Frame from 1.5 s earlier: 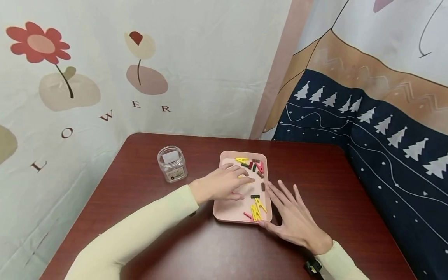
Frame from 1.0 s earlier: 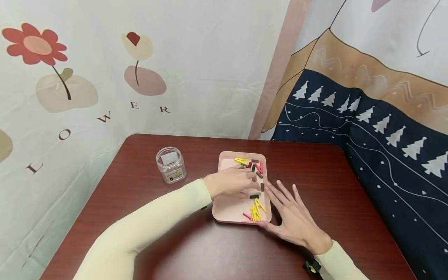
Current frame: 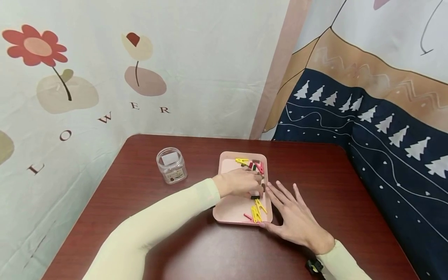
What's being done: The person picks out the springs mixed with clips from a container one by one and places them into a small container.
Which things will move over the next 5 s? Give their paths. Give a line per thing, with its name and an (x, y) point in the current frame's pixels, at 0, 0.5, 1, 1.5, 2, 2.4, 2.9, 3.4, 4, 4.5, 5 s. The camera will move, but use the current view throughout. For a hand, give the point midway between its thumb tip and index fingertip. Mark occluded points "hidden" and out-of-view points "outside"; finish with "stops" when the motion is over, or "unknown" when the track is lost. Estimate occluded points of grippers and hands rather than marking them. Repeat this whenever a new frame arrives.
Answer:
dark green spring: (255, 198) (255, 197) (254, 195) (249, 191) (241, 183) (232, 178) (216, 170) (199, 161) (180, 154) (171, 154) (170, 155)
left hand: (252, 196) (251, 197) (248, 195) (243, 192) (234, 184) (225, 180) (208, 171) (192, 162) (173, 156) (163, 156) (161, 156)

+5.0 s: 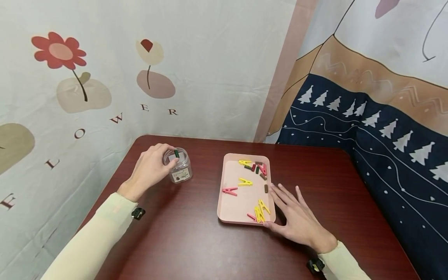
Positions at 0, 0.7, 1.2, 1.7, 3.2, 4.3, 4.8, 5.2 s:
left hand: (168, 155) (169, 156) (170, 156) (176, 155) (234, 164) (250, 163) (250, 167) (248, 168)

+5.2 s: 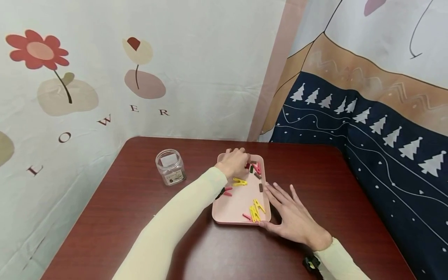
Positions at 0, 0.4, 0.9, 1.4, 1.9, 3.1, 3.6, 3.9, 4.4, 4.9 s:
dark red spring: (248, 166) (247, 166) (248, 166) (247, 165) (247, 163) (226, 165) (204, 157) (188, 152) (174, 154) (167, 156)
left hand: (242, 168) (241, 169) (241, 169) (241, 167) (242, 166) (219, 167) (199, 159) (183, 154) (166, 155) (159, 157)

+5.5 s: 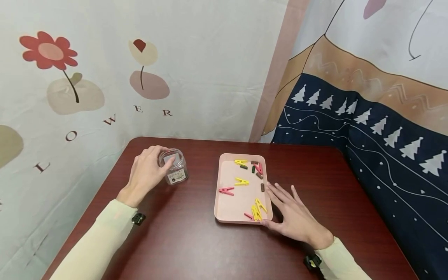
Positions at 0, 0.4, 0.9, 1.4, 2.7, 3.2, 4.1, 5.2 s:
left hand: (163, 155) (163, 155) (166, 154) (179, 155) (234, 158) (237, 158) (238, 167) (237, 167)

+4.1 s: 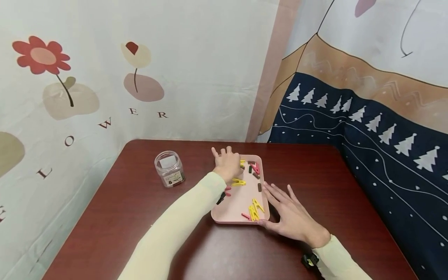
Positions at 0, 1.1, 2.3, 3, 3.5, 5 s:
dark green spring: hidden (243, 165) (236, 162) (213, 158) (190, 155) (167, 156)
left hand: (235, 168) (234, 168) (225, 165) (201, 161) (179, 160) (155, 160)

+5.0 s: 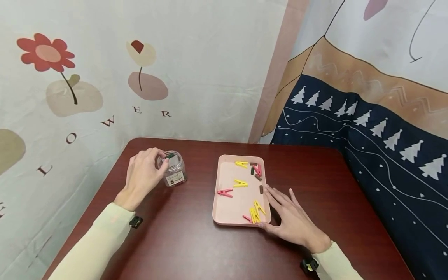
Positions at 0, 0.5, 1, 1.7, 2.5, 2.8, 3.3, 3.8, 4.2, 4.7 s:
left hand: (158, 159) (160, 154) (165, 154) (190, 160) (220, 172) (229, 170) (239, 167) (246, 167) (246, 169) (246, 172)

